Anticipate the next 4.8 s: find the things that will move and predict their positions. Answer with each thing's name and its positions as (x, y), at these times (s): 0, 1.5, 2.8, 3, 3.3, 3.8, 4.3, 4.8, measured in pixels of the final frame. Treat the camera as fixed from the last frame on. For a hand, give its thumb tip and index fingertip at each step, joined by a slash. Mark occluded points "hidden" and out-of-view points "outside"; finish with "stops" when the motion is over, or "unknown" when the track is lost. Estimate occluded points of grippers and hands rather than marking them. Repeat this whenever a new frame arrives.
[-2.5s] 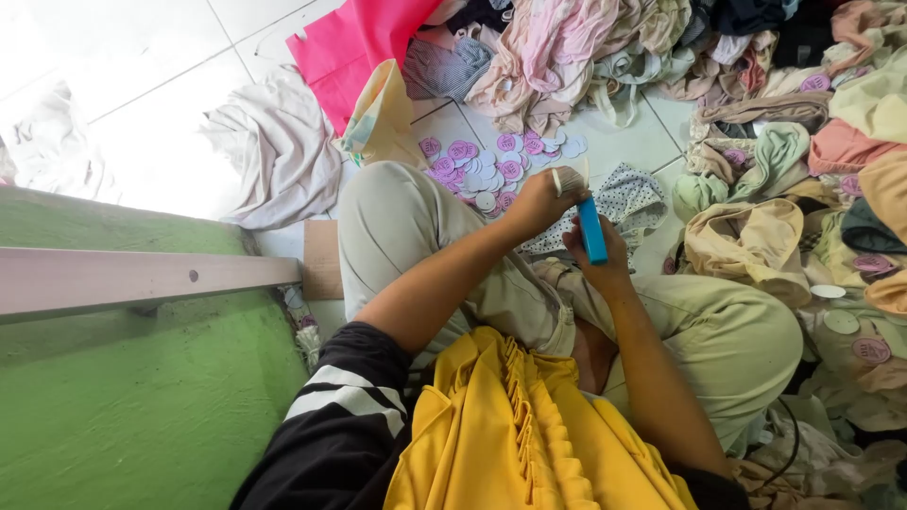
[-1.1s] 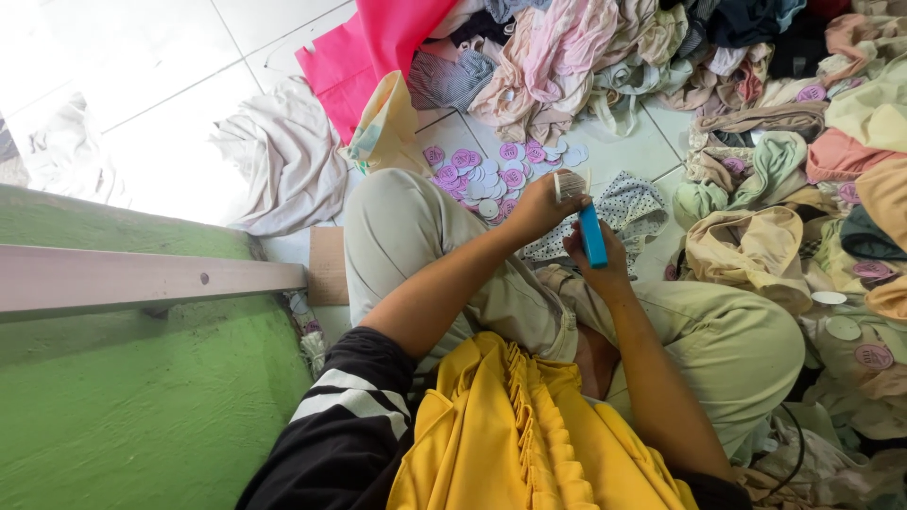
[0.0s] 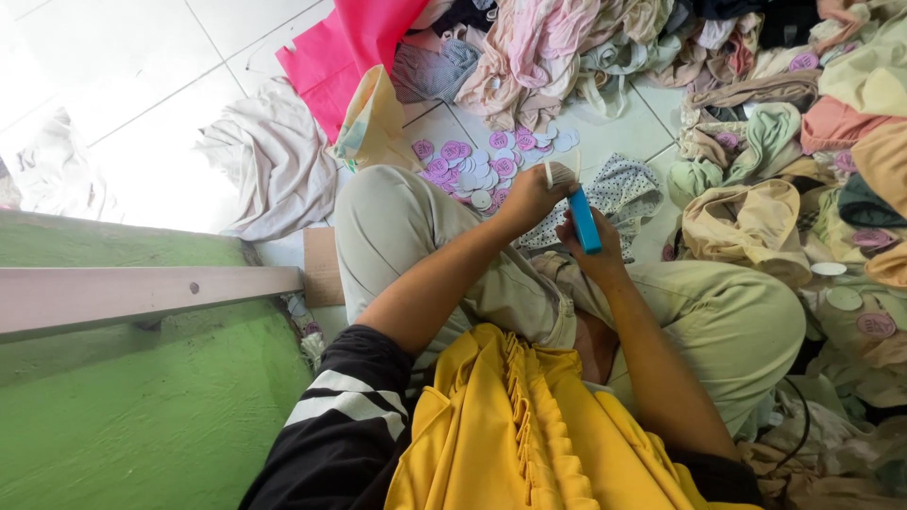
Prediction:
blue tagging gun: (584, 220) (684, 199) (667, 199) (660, 201) (665, 203) (662, 202) (637, 210) (723, 212)
white polka-dot underwear: (621, 193) (621, 193) (621, 193) (621, 193) (621, 193) (609, 196) (688, 197) (689, 213)
left hand: (580, 184)/(571, 180) (537, 208)/(535, 203) (537, 171)/(532, 161) (523, 172)/(520, 158) (513, 175)/(516, 149) (537, 198)/(537, 189) (590, 204)/(593, 192) (547, 195)/(568, 165)
right hand: (554, 228)/(565, 216) (648, 194)/(659, 196) (635, 201)/(644, 193) (627, 203)/(638, 196) (636, 210)/(642, 199) (634, 209)/(641, 199) (618, 212)/(630, 193) (693, 209)/(718, 194)

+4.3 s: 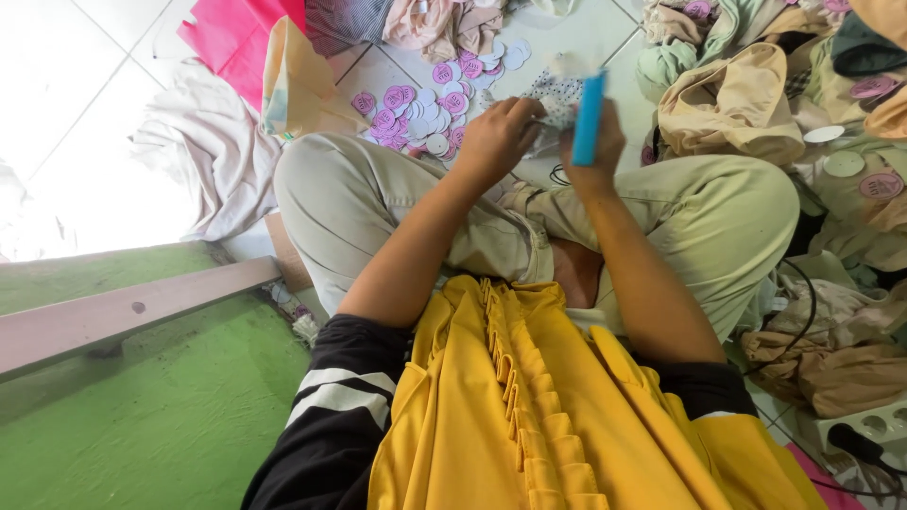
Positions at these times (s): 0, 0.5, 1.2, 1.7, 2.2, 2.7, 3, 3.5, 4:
blue tagging gun: (588, 119) (681, 98) (621, 114) (714, 98) (695, 99) (710, 100) (712, 100) (689, 97) (600, 121)
white polka-dot underwear: (553, 102) (560, 122) (558, 120) (606, 104) (583, 109) (562, 108) (562, 105) (489, 128) (489, 128)
left hand: (535, 125)/(535, 111) (488, 127)/(504, 87) (542, 152)/(557, 98) (525, 131)/(523, 120) (505, 106)/(518, 94) (457, 77)/(457, 65) (459, 68)/(469, 83) (554, 137)/(548, 129) (589, 187)/(580, 174)
right hand: (570, 127)/(574, 102) (649, 103)/(670, 79) (574, 137)/(589, 119) (660, 101)/(665, 71) (648, 111)/(658, 95) (660, 111)/(678, 94) (662, 109)/(683, 93) (643, 107)/(662, 88) (573, 160)/(577, 139)

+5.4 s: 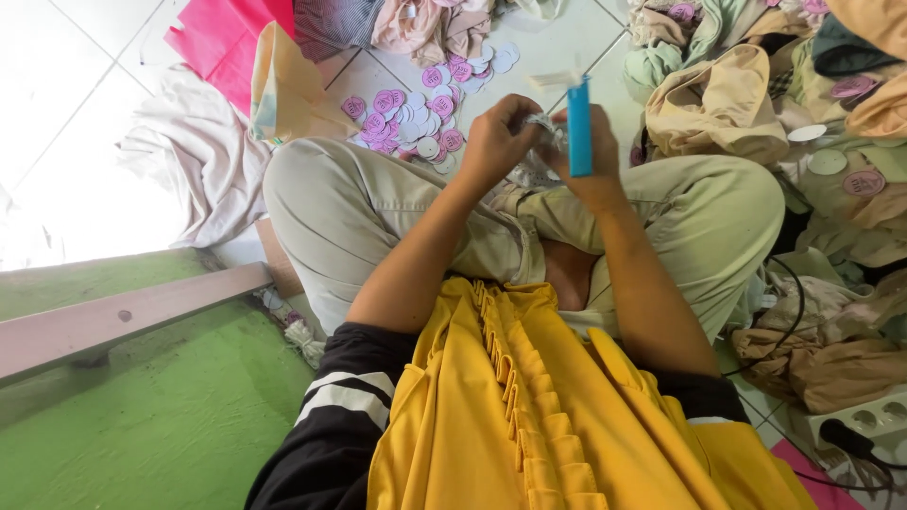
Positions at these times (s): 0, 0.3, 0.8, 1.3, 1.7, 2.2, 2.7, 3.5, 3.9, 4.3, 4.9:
blue tagging gun: (580, 129) (621, 114) (635, 105) (561, 159) (559, 157) (554, 154) (552, 152) (558, 148) (563, 150) (565, 145) (544, 148)
white polka-dot underwear: (541, 149) (538, 141) (543, 144) (517, 157) (516, 157) (502, 159) (495, 166) (520, 159) (516, 163) (509, 166) (449, 119)
left hand: (533, 130)/(535, 115) (504, 117)/(509, 100) (519, 113)/(530, 120) (512, 106)/(523, 105) (515, 105)/(523, 104) (512, 101)/(519, 97) (517, 105)/(527, 95) (528, 107)/(527, 99) (520, 113)/(538, 102) (518, 121)/(545, 94) (390, 123)/(396, 122)
right hand: (540, 147)/(557, 117) (590, 125)/(599, 109) (607, 117)/(621, 95) (548, 182)/(554, 145) (544, 182)/(552, 147) (537, 180)/(548, 147) (531, 174)/(542, 145) (526, 164)/(534, 139) (528, 162)/(536, 140) (531, 158)/(542, 137) (514, 153)/(531, 122)

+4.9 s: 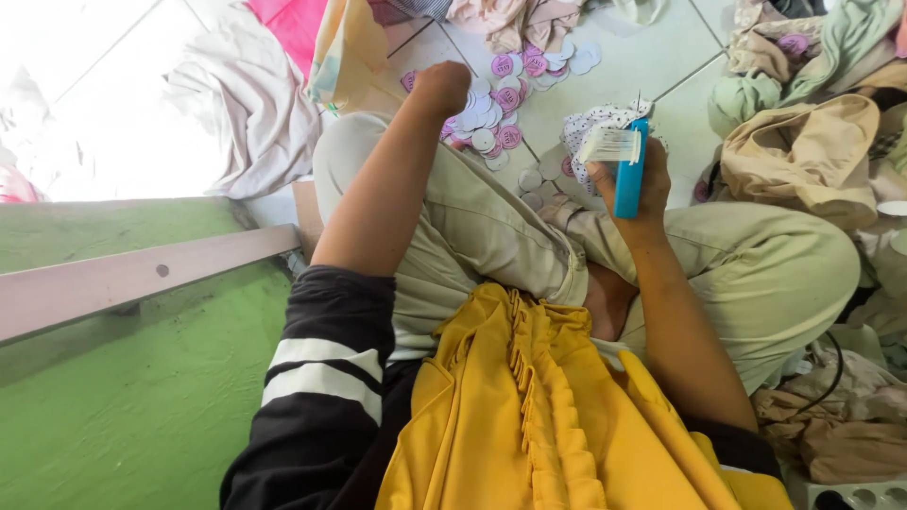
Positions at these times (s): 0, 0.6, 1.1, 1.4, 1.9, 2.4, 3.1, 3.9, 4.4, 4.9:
blue tagging gun: (629, 170) (611, 166) (614, 170) (610, 171) (608, 168) (605, 169) (604, 171) (608, 170) (626, 168) (634, 160)
white polka-dot underwear: (592, 139) (577, 139) (579, 151) (576, 150) (574, 145) (577, 145) (630, 161) (634, 162) (603, 161) (608, 153)
round paper tag: hidden hidden hidden hidden hidden (504, 61) (587, 104) (595, 106) (599, 114) hidden
left hand: (450, 95)/(456, 95) (471, 78)/(476, 73) (476, 76)/(482, 70) (477, 75)/(484, 70) (477, 75)/(483, 72) (491, 68)/(493, 65) (576, 104)/(587, 90) (584, 100)/(591, 92) (596, 111)/(605, 105) (589, 128)/(602, 94)
right hand: (593, 167)/(623, 139) (567, 160)/(606, 136) (571, 169)/(604, 145) (569, 170)/(602, 145) (569, 169)/(600, 145) (574, 174)/(601, 144) (568, 177)/(601, 149) (568, 174)/(596, 151) (588, 169)/(600, 158) (597, 162)/(603, 154)

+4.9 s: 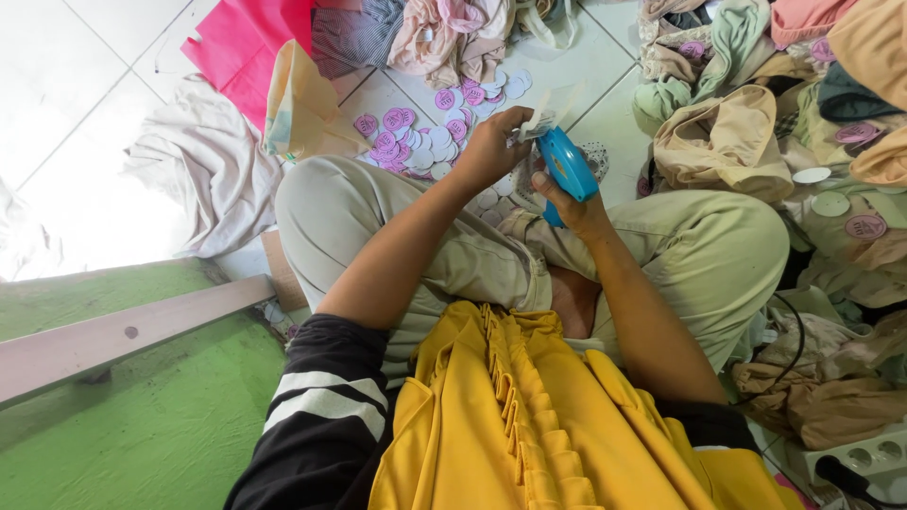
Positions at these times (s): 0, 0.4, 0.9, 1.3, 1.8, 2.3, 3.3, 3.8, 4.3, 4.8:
blue tagging gun: (567, 166) (567, 168) (568, 165) (563, 166) (602, 155) (597, 155) outside (828, 125) (582, 130) (578, 131)
white polka-dot underwear: (546, 164) (541, 168) (537, 169) (522, 154) (527, 152) (536, 167) (761, 66) hidden hidden hidden
peach underwear: (421, 40) (421, 40) (421, 40) (421, 40) (421, 40) (421, 40) (421, 40) (421, 40) (420, 35) (418, 16)
left hand: (527, 145)/(531, 115) (528, 142)/(533, 116) (527, 135)/(534, 114) (497, 109)/(500, 96) (506, 116)/(520, 106) (528, 146)/(542, 141) (508, 127)/(513, 108) (483, 167)/(483, 171) (412, 66)/(398, 51) (407, 21)/(403, 18)
right hand: (535, 173)/(541, 166) (537, 172)/(538, 181) (527, 170)/(542, 194) (539, 176)/(533, 185) (561, 174)/(571, 153) (551, 170)/(568, 149) outside (776, 141)/(887, 79) (563, 155)/(571, 133) (560, 155)/(569, 133)

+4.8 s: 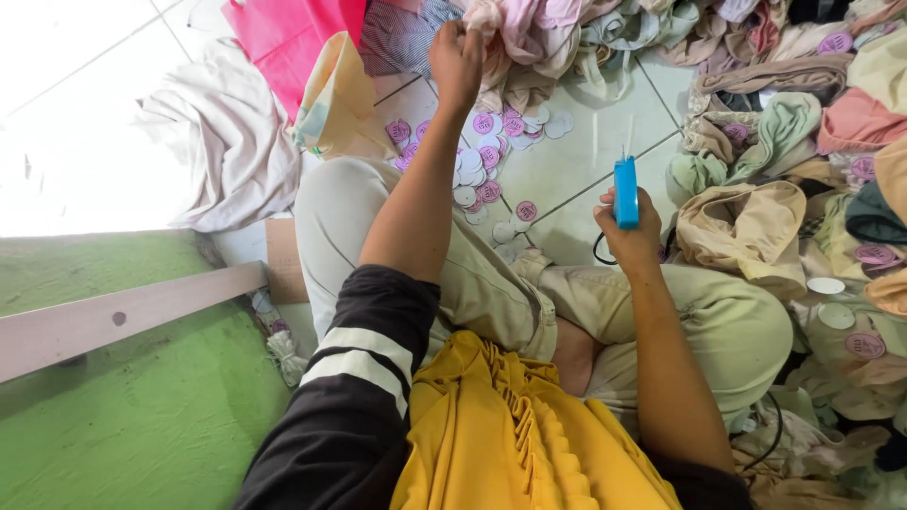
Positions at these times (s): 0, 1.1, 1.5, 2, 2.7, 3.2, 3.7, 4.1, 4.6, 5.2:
blue tagging gun: (625, 193) (711, 224) (684, 219) (815, 234) (770, 219) (757, 215) (763, 217) (677, 213) (721, 209) (784, 231)
peach underwear: (485, 31) (663, 283) (633, 247) (700, 225) (641, 211) (642, 213) (641, 210) (616, 200) (653, 213) (650, 241)
left hand: (475, 35)/(468, 29) (678, 186)/(677, 176) (694, 242)/(700, 233) (554, 119)/(552, 107) (517, 152)/(537, 145) (547, 159)/(553, 139) (540, 141)/(545, 126) (591, 186)/(599, 164) (555, 169)/(571, 136) (559, 188)/(577, 165)
right hand: (602, 211)/(614, 191) (677, 241)/(677, 215) (637, 224)/(674, 207) (769, 225)/(792, 232) (724, 211)/(750, 215) (710, 211)/(736, 210) (723, 203)/(745, 214) (692, 202)/(721, 205) (706, 205)/(751, 205) (770, 222)/(781, 220)

